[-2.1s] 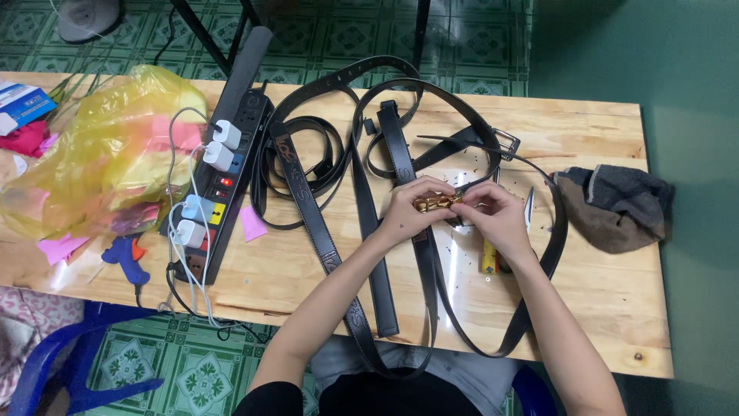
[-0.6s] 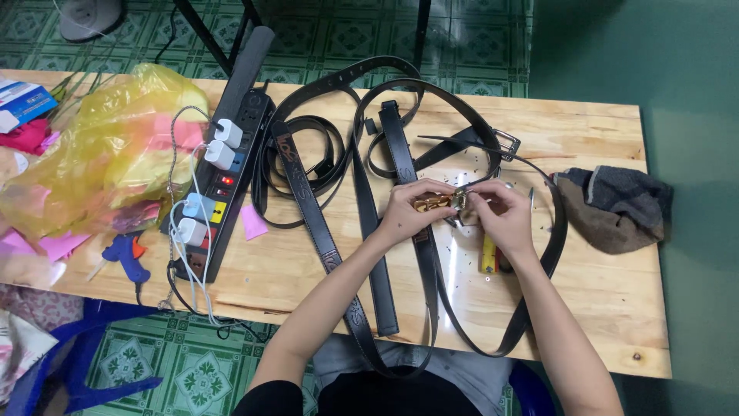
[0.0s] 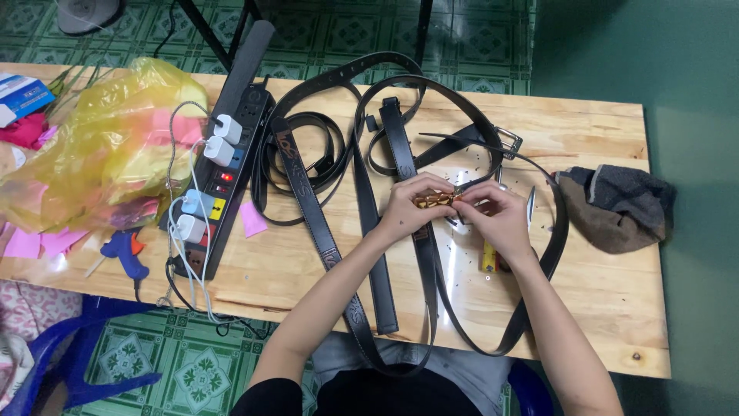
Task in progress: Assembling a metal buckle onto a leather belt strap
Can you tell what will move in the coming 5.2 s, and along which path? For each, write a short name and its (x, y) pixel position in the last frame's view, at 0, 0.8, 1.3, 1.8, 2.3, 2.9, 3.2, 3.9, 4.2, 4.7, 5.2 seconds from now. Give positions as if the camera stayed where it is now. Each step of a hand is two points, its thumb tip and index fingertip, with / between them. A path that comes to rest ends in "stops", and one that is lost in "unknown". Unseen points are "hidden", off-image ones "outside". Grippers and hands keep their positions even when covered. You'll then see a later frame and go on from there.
gold metal belt buckle: (435, 200) (437, 200) (437, 194) (441, 200) (442, 200) (442, 188) (447, 188) (447, 182) (452, 199) stops
left hand: (458, 210)/(453, 189) (457, 210)/(453, 192) (456, 208)/(449, 184) (459, 210)/(455, 193) (458, 214)/(453, 180) (454, 202)/(443, 165) (457, 208)/(441, 155) (450, 195)/(445, 173) (461, 207)/(452, 195) (459, 203)/(451, 192) (459, 202)/(456, 187)
right hand: (455, 204)/(461, 198) (454, 209)/(462, 200) (460, 204)/(465, 197) (451, 206)/(465, 197) (461, 207)/(466, 201) (459, 202)/(463, 181) (467, 199)/(467, 179) (458, 200)/(478, 183) (465, 197)/(475, 198) (455, 200)/(467, 200) (464, 195)/(477, 182)

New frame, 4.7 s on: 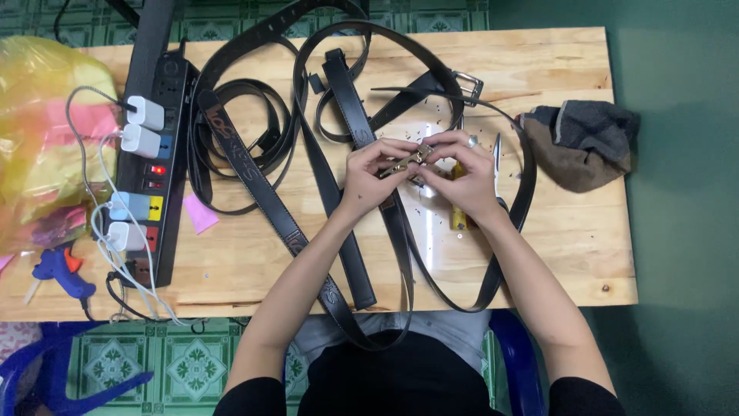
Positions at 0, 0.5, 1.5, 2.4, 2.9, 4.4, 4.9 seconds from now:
gold metal belt buckle: (408, 162) (410, 158) (398, 155) (406, 156) (410, 155) (422, 153) (415, 154)
left hand: (420, 166)/(410, 156) (420, 166)/(414, 150) (414, 171)/(404, 129) (412, 161)/(407, 147) (416, 161)/(409, 145) (421, 165)/(417, 164) (416, 162)/(408, 166)
right hand: (415, 164)/(428, 163) (426, 155)/(437, 139) (417, 171)/(424, 139) (431, 157)/(430, 148) (429, 162)/(425, 143) (418, 165)/(423, 133) (419, 160)/(417, 135)

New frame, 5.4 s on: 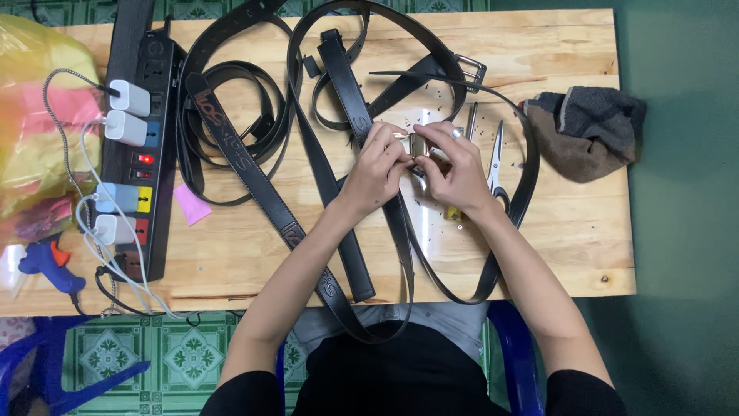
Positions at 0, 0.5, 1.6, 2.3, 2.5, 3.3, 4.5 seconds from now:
gold metal belt buckle: (416, 146) (411, 148) (419, 155) stops
left hand: (415, 157)/(406, 160) (410, 146)/(408, 126) (412, 149)/(410, 144) (413, 155)/(409, 153) stops
right hand: (418, 151)/(415, 128) (427, 155)/(423, 129) (413, 161)/(421, 147) (414, 165)/(424, 153) stops

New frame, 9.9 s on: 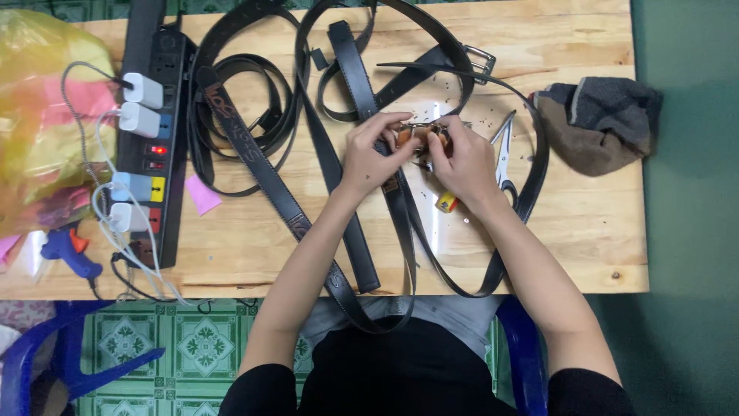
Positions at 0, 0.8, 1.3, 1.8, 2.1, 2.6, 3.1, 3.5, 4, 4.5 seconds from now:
gold metal belt buckle: (416, 136) (417, 143) (417, 148) (417, 147) (419, 146) (422, 141) (422, 144) (422, 151) (423, 151) (422, 145)
left hand: (417, 139)/(411, 113) (420, 157)/(414, 126) (421, 160)/(420, 133) (419, 161)/(420, 133) (419, 159)/(419, 132) (414, 154)/(413, 128) (413, 151)/(413, 125) (420, 156)/(420, 136) (422, 156)/(422, 136) (414, 149)/(415, 128)

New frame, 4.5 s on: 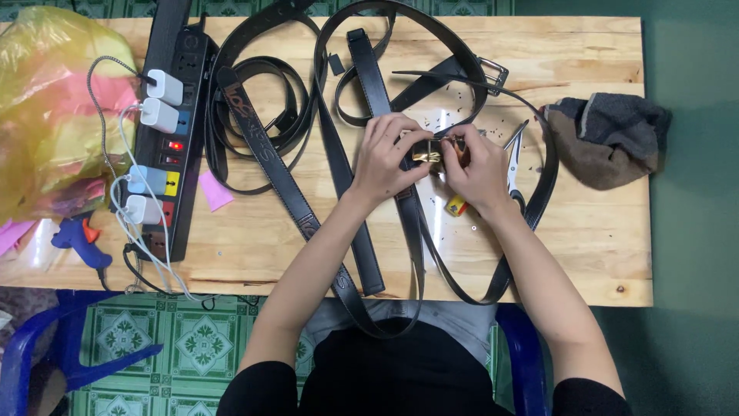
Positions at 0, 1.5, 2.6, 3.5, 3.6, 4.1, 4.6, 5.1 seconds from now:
left hand: (427, 155)/(430, 135) (434, 158)/(429, 137) (430, 163)/(432, 146) (429, 161)/(431, 138) (428, 159)/(434, 139) (436, 157)/(431, 136) (438, 164)/(434, 139) (435, 170)/(433, 146)

